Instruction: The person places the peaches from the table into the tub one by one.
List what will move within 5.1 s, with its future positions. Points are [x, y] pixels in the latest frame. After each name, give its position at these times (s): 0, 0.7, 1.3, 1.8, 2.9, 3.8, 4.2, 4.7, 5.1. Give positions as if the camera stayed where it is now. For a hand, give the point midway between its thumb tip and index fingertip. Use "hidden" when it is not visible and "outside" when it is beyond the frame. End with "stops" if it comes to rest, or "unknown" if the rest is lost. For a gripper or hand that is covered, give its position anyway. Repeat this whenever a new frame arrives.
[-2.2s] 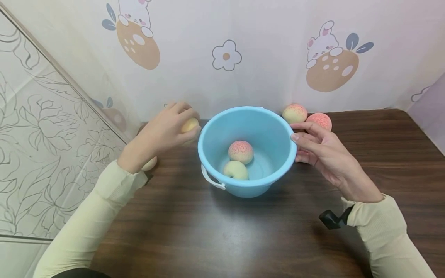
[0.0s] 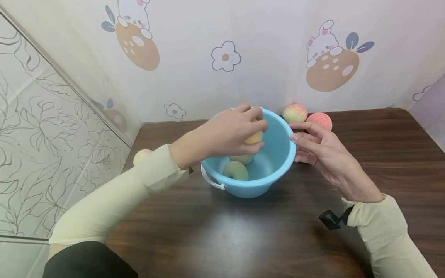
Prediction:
yellow peach with red blush: [252, 134] [257, 161] [259, 170] stops
left hand: [269, 139] [276, 158] [272, 149] [248, 128] [193, 131] [165, 139] [160, 144] [158, 151] [160, 152]

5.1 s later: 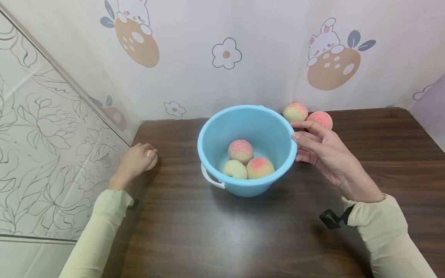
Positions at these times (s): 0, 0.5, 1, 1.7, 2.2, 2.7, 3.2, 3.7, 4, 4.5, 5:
pale peach with pink speckles: [147, 158] [149, 157] [153, 147] [175, 129] [197, 126] [220, 128] [239, 143] [247, 154] [248, 158] [246, 158] [227, 155]
left hand: [160, 150] [161, 149] [166, 138] [190, 124] [212, 121] [238, 127] [256, 146] [266, 156] [268, 161] [267, 152] [244, 132]

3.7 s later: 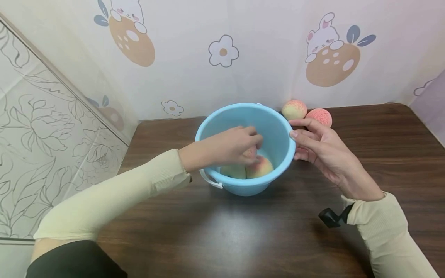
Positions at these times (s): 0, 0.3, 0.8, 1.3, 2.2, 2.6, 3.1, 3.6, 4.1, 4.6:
light blue plastic bucket: [245, 149] [245, 149] [245, 149] [245, 149] [234, 150] [225, 150] stops
pale peach with pink speckles: [245, 154] [246, 157] [244, 157] [224, 154] stops
left hand: [264, 155] [266, 160] [265, 151] [241, 132] [189, 126] [192, 130] stops
right hand: [297, 131] [297, 130] [297, 130] [298, 130] [285, 130] [275, 128] [280, 124] [299, 127] [307, 135] [305, 147]

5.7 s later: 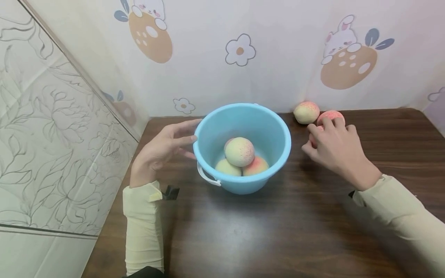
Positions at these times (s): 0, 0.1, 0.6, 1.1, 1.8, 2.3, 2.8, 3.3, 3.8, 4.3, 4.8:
pink and cream speckled peach: [320, 138] [321, 134] [323, 111] [303, 108] [274, 120] [264, 140] [263, 148] stops
right hand: [326, 143] [327, 140] [320, 114] [298, 110] [272, 125] [264, 144] [265, 145] [264, 150] [265, 126] [279, 98] [296, 95]

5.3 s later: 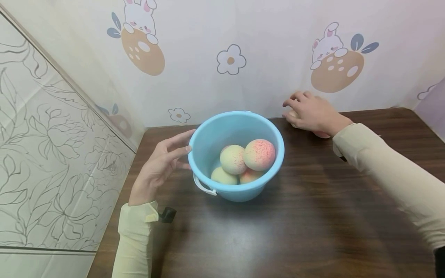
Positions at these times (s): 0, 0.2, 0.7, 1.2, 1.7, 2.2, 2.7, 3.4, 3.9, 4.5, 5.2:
cream peach with pink blush: [298, 117] [298, 117] [298, 118] [298, 118] [296, 119] [291, 118] [284, 113] [277, 100] [246, 110] [225, 130] [221, 135]
right hand: [291, 110] [291, 113] [293, 118] [297, 120] [296, 123] [290, 123] [283, 118] [275, 106] [245, 116] [225, 137] [221, 143]

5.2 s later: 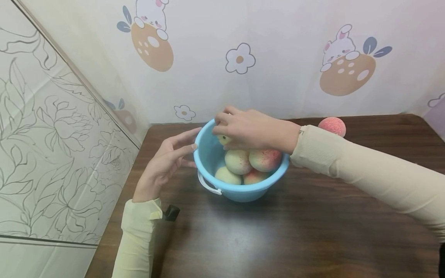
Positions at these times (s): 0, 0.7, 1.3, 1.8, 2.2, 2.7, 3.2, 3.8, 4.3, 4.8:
cream peach with pink blush: [229, 134] [231, 133] [237, 133] stops
right hand: [228, 143] [232, 135] [240, 135] [242, 133] [257, 121] [290, 113] [313, 113] [327, 119] [328, 127] [327, 131]

